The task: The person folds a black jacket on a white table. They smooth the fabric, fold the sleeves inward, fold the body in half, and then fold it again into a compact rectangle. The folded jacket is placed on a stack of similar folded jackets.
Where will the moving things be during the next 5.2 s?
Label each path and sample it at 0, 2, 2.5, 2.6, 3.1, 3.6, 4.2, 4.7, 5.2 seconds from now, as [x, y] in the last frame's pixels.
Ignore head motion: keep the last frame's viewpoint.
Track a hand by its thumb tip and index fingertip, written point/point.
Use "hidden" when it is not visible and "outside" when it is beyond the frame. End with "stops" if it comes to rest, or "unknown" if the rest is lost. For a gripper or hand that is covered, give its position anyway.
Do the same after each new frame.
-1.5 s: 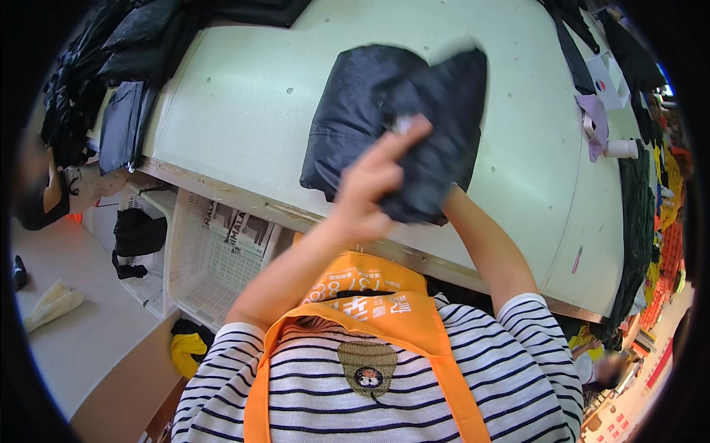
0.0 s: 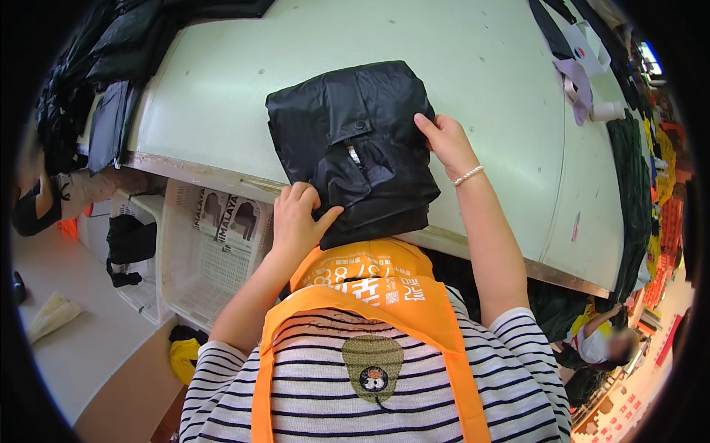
black jacket: [355, 150] [353, 141] [366, 136] stops
small pink thread snips: [576, 227] hidden hidden [432, 104] [379, 93] [379, 94] [386, 101] [390, 99] [432, 99]
left hand: [336, 211]/[315, 210] [330, 198]/[311, 196] [357, 115]/[361, 101] [356, 110]/[360, 101] [355, 105]/[357, 101] [354, 106]/[357, 101] [360, 113]/[362, 105] [362, 114]/[362, 106] [364, 125]/[359, 122]
right hand: [413, 116]/[419, 132] [569, 231]/[575, 233] [490, 125]/[485, 115] [432, 116]/[428, 107] [381, 109]/[384, 96] [385, 107]/[385, 101] [392, 113]/[390, 105] [393, 112]/[392, 104] [434, 109]/[435, 102]

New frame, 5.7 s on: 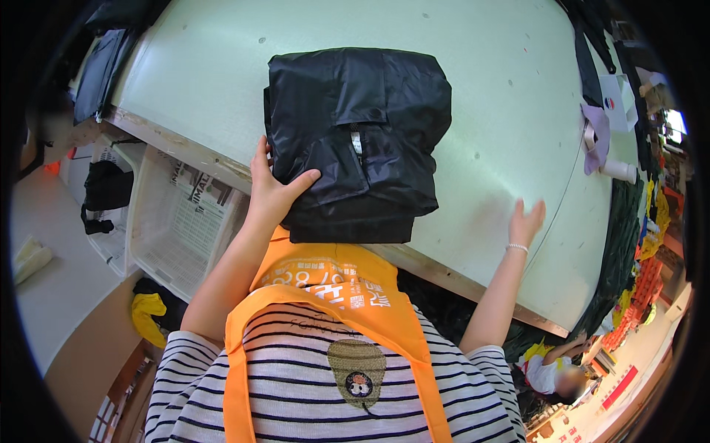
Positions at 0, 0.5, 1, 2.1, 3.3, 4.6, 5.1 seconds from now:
black jacket: [355, 142] [352, 153] [352, 160] [292, 59] [362, 162] [258, 118] [261, 103]
small pink thread snips: [499, 200] [523, 250] stops
black packaging bag with white lettering: hidden hidden hidden [86, 76] [241, 62] [263, 23] outside
left hand: [314, 174]/[260, 140] [313, 196]/[283, 175] [315, 206]/[278, 182] [138, 67]/[137, 64] [255, 125]/[270, 108] [208, 84]/[212, 91] [193, 96]/[189, 107]
right hand: [519, 203]/[538, 201] [393, 150]/[439, 144] [372, 186]/[441, 156] [280, 120]/[284, 64] [320, 220]/[357, 185] [263, 161]/[276, 120] [254, 134]/[271, 95]

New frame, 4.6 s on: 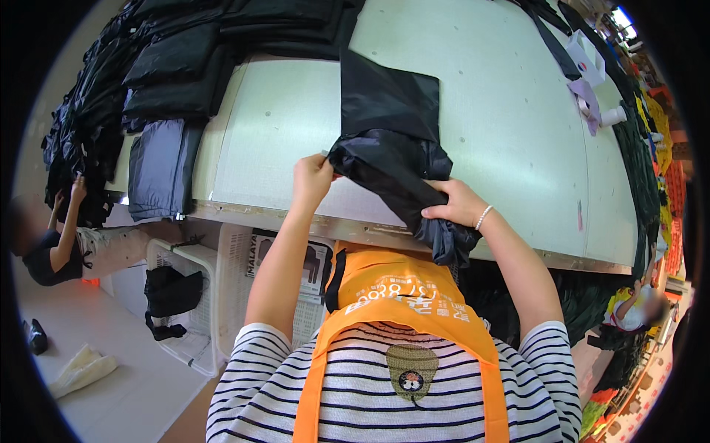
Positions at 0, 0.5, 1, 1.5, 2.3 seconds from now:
black jacket: [405, 183] [410, 170] [434, 211] [422, 218] [374, 163]
black packaging bag with white lettering: [388, 105] [386, 76] [334, 142] [437, 122] [399, 125]
left hand: [333, 163]/[336, 169] [357, 171]/[352, 181] [417, 134]/[406, 126] [370, 207]/[371, 151] [386, 200]/[380, 173]
right hand: [426, 214]/[417, 182] [414, 195]/[413, 163] [400, 197]/[406, 188] [441, 145]/[434, 135] [384, 150]/[399, 147]

